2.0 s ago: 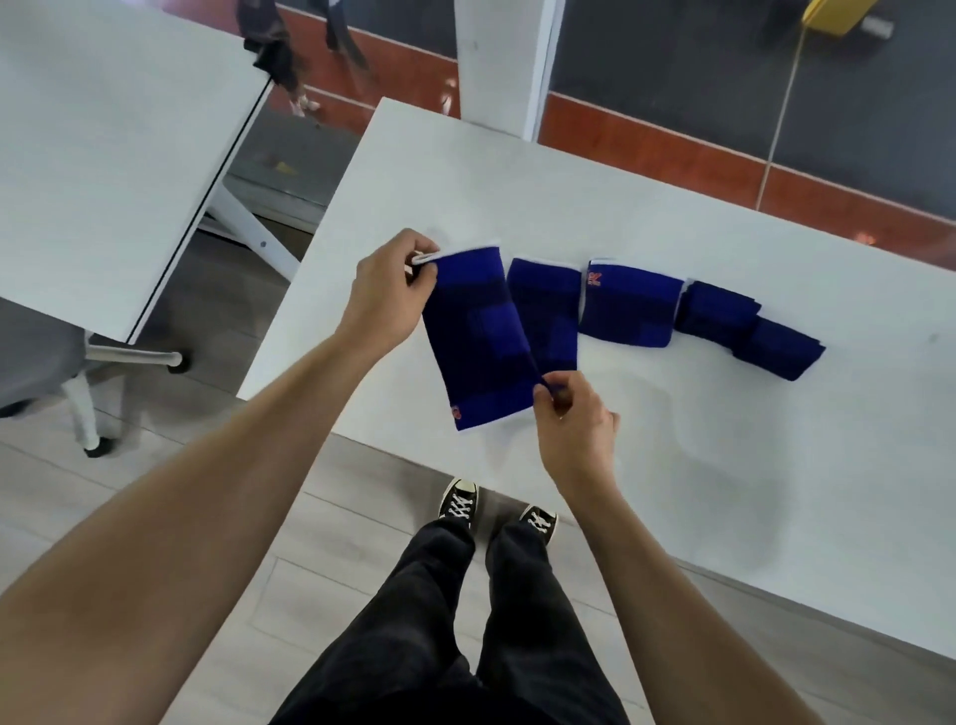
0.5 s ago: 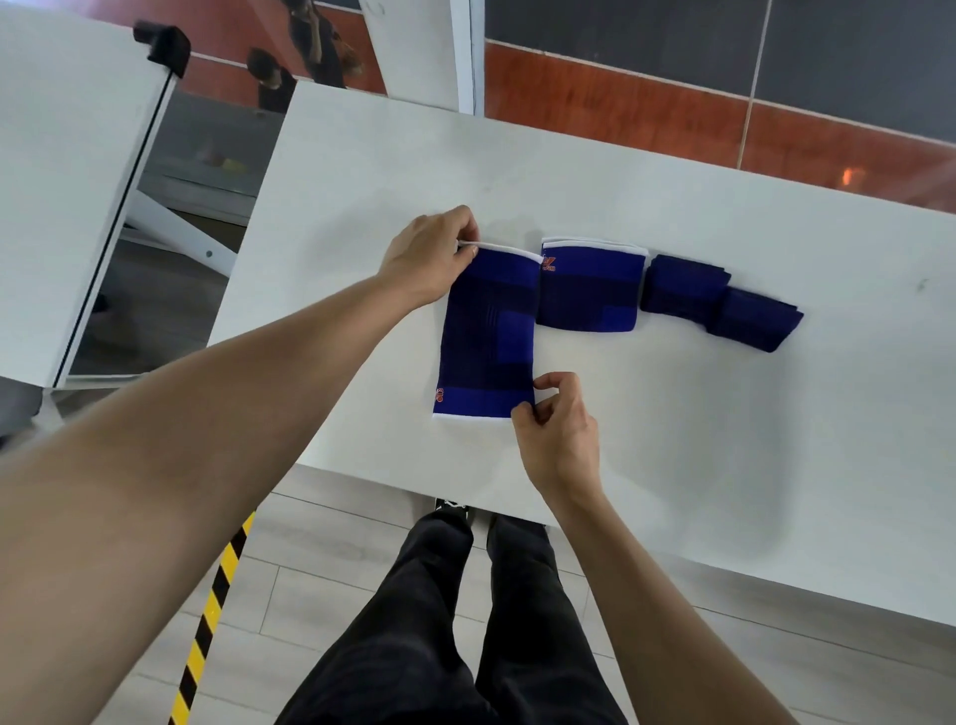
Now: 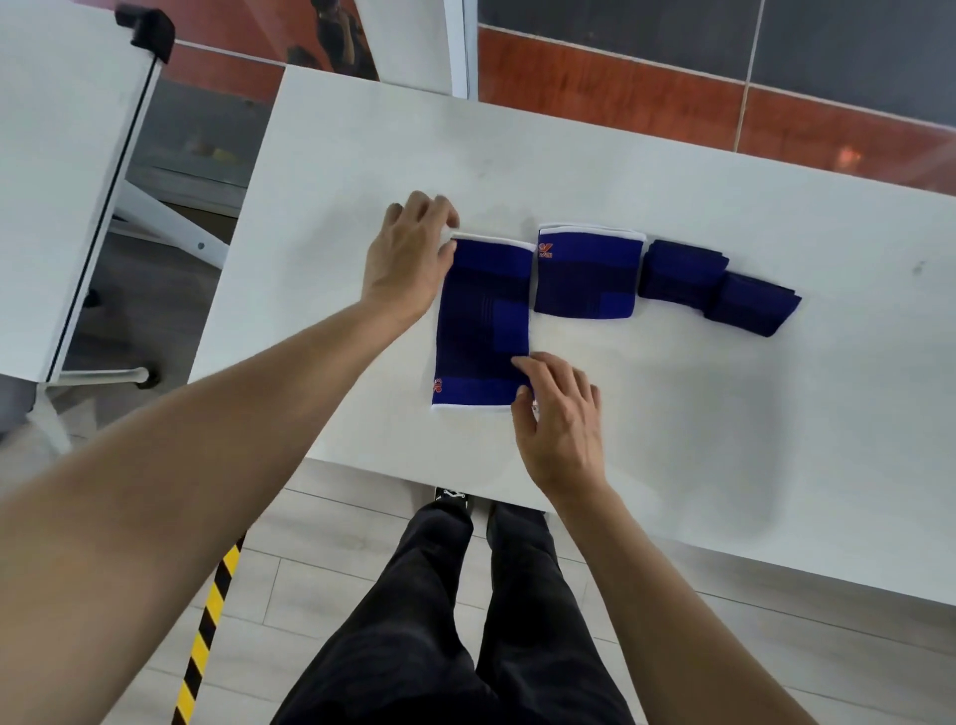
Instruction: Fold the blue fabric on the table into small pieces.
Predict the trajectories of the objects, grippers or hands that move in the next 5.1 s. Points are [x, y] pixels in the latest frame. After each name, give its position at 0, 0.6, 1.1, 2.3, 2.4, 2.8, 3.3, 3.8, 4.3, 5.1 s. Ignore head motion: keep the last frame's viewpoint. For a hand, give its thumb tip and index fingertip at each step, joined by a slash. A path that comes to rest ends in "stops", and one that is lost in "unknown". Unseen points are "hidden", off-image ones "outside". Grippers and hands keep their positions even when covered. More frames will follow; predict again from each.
blue fabric sleeve with white trim: [484, 321] [479, 349] [460, 393] [462, 381] [464, 380] [465, 381] [473, 384] [488, 379] [487, 354] [568, 280]
left hand: [447, 242]/[447, 226] [430, 399]/[439, 375] [406, 441]/[422, 420] [412, 385]/[407, 404] [416, 385]/[408, 409] [418, 377]/[404, 411] [443, 384]/[435, 370] [474, 403]/[473, 350] [438, 363]/[439, 343] [525, 263]/[524, 246]
right hand: [526, 390]/[523, 362] [503, 425]/[497, 396] [507, 474]/[498, 418] [493, 387]/[493, 405] [496, 384]/[496, 401] [499, 370]/[504, 393] [502, 379]/[518, 392] [504, 398]/[507, 369] [530, 379]/[543, 354] [629, 274]/[633, 262]

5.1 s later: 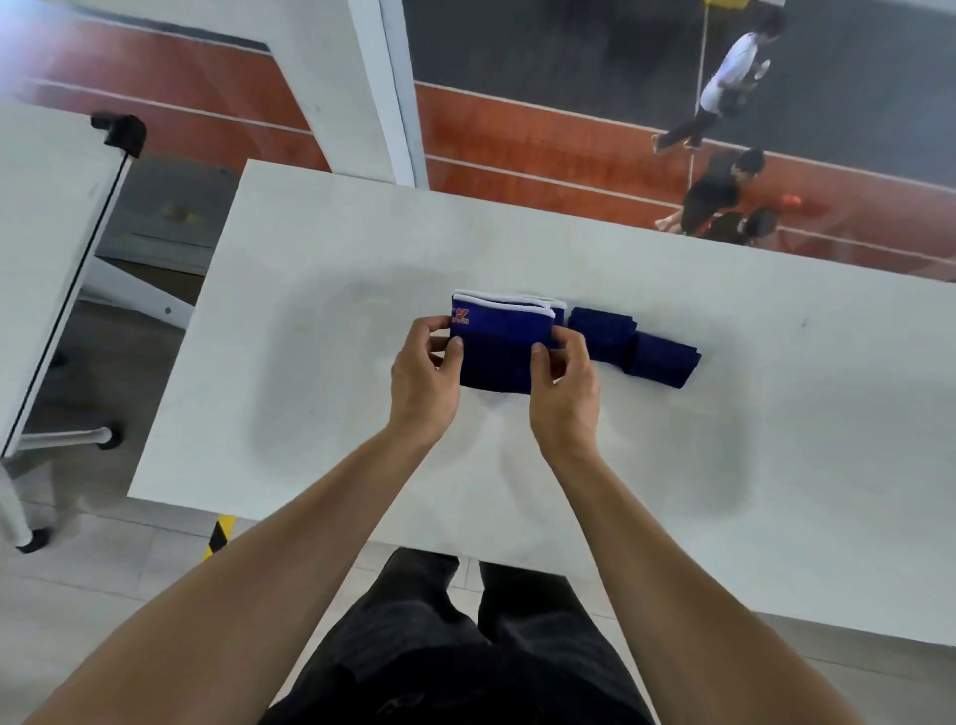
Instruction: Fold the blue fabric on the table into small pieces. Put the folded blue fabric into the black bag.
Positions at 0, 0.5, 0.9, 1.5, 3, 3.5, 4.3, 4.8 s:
blue fabric sleeve with white trim: [500, 344] [520, 329] [530, 323] [503, 315] stops
small folded dark blue fabric: [602, 333] [602, 333] [602, 333] [602, 333] [811, 475] outside outside outside
small folded dark blue fabric: [662, 359] [662, 359] [662, 359] [662, 359] [906, 499] outside outside outside
left hand: [454, 335]/[453, 320] [489, 319]/[477, 296] [524, 333]/[525, 287] [586, 330]/[603, 277] [855, 467]/[859, 454] outside outside outside
right hand: [544, 343]/[549, 331] [568, 319]/[576, 323] [554, 328]/[559, 292] [634, 351]/[642, 305] [907, 528]/[945, 521] outside outside outside

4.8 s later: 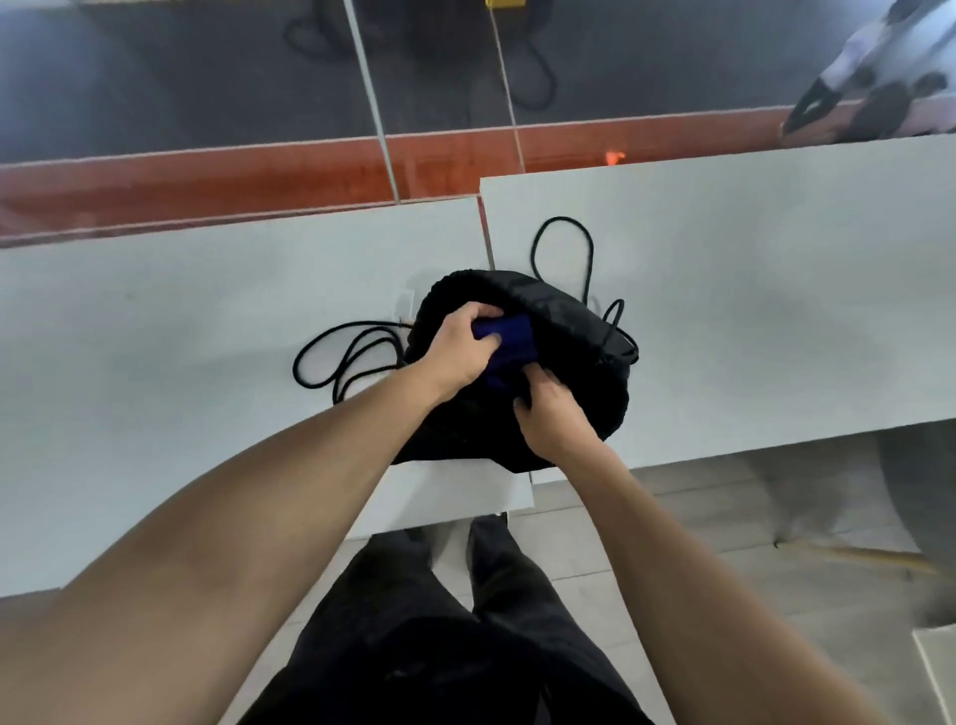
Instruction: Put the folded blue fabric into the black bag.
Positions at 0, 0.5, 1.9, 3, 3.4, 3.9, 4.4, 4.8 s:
small folded dark blue fabric: [506, 339] [490, 325] [497, 309] [499, 324] stops
small folded dark blue fabric: [511, 383] [531, 375] [545, 338] [493, 363] [499, 363] [508, 362] stops
black drawstring bag: [515, 372] [524, 366] [518, 352] stops
left hand: [495, 339]/[499, 317] [477, 325]/[479, 306] [488, 322]/[482, 296] [489, 418]/[483, 405] [411, 397]/[403, 368] outside outside outside
right hand: [521, 403]/[522, 375] [554, 385]/[540, 354] [566, 342]/[550, 323] [522, 368]/[521, 354] [455, 364]/[448, 321] [84, 472]/[51, 421] outside outside

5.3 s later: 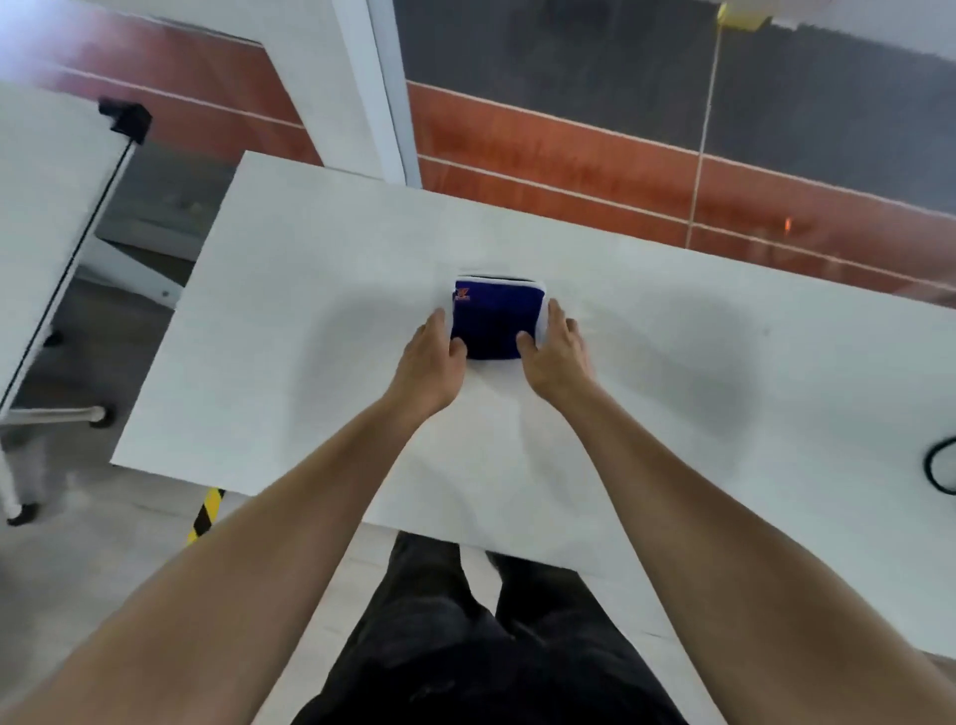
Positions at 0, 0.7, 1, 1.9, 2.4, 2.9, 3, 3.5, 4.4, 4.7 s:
blue fabric sleeve with white trim: [496, 318] [521, 366] [622, 395] outside outside outside outside outside outside outside
left hand: [454, 344]/[450, 331] [483, 369]/[480, 356] [590, 409]/[582, 373] outside outside outside outside outside outside outside
right hand: [523, 335]/[551, 303] [544, 373]/[541, 388] [662, 412]/[652, 416] outside outside outside outside outside outside outside

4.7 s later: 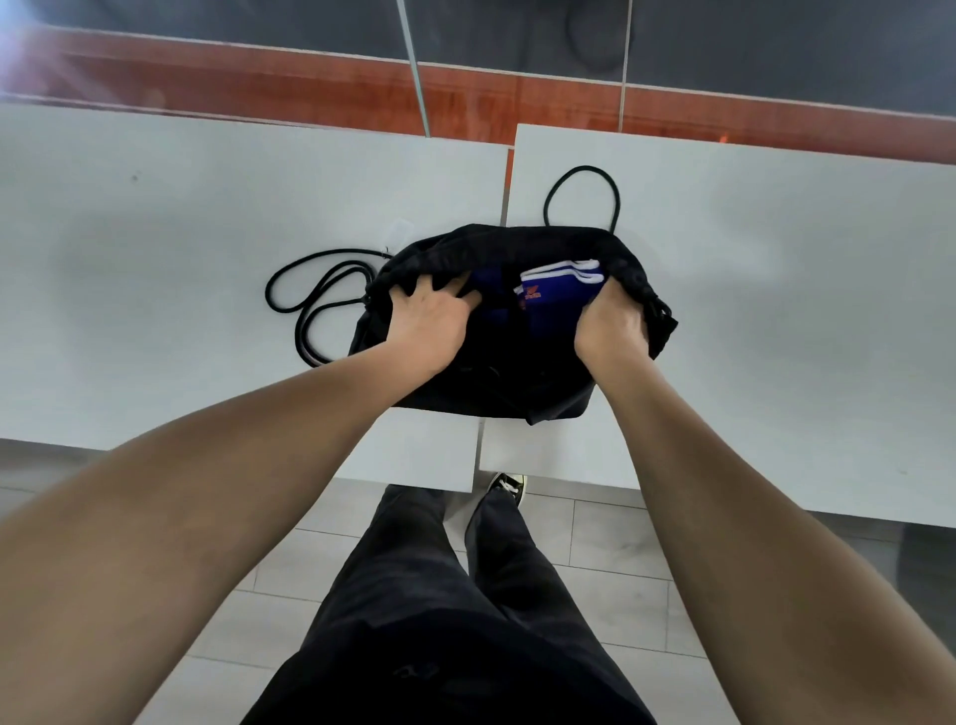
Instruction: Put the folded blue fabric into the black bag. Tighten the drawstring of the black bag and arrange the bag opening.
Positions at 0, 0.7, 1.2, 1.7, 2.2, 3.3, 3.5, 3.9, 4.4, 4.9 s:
black drawstring bag: [505, 326] [509, 326] [496, 328] [493, 346] [490, 357] [474, 353] [476, 343] [487, 329] [482, 343] [553, 440]
left hand: [457, 310]/[476, 294] [468, 327]/[497, 294] [411, 316]/[379, 285] [344, 269]/[359, 275] [238, 217]/[240, 241] [260, 138]/[226, 208] [297, 140]/[296, 185] [478, 246]/[465, 197] [459, 263]/[469, 247] [576, 383]/[594, 363]
right hand: [607, 303]/[616, 284] [552, 313]/[562, 303] [620, 289]/[629, 261] [696, 253]/[687, 297] [768, 285]/[756, 312] [791, 223]/[787, 243] [748, 209]/[744, 216] [600, 256]/[635, 219] [570, 285]/[571, 292] [749, 535]/[717, 501]

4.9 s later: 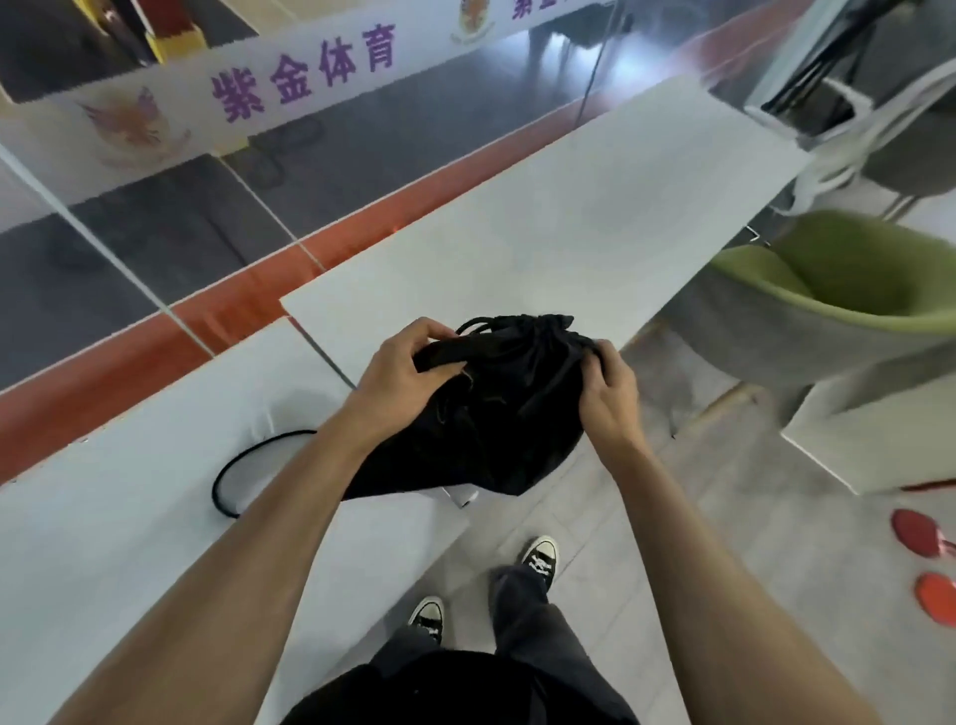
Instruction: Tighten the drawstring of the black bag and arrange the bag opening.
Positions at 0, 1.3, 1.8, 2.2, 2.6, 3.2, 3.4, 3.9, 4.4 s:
black drawstring bag: [481, 407] outside outside outside outside outside outside outside outside
left hand: [463, 362]/[461, 346] outside outside outside outside outside outside outside outside
right hand: [589, 357]/[566, 358] outside unknown

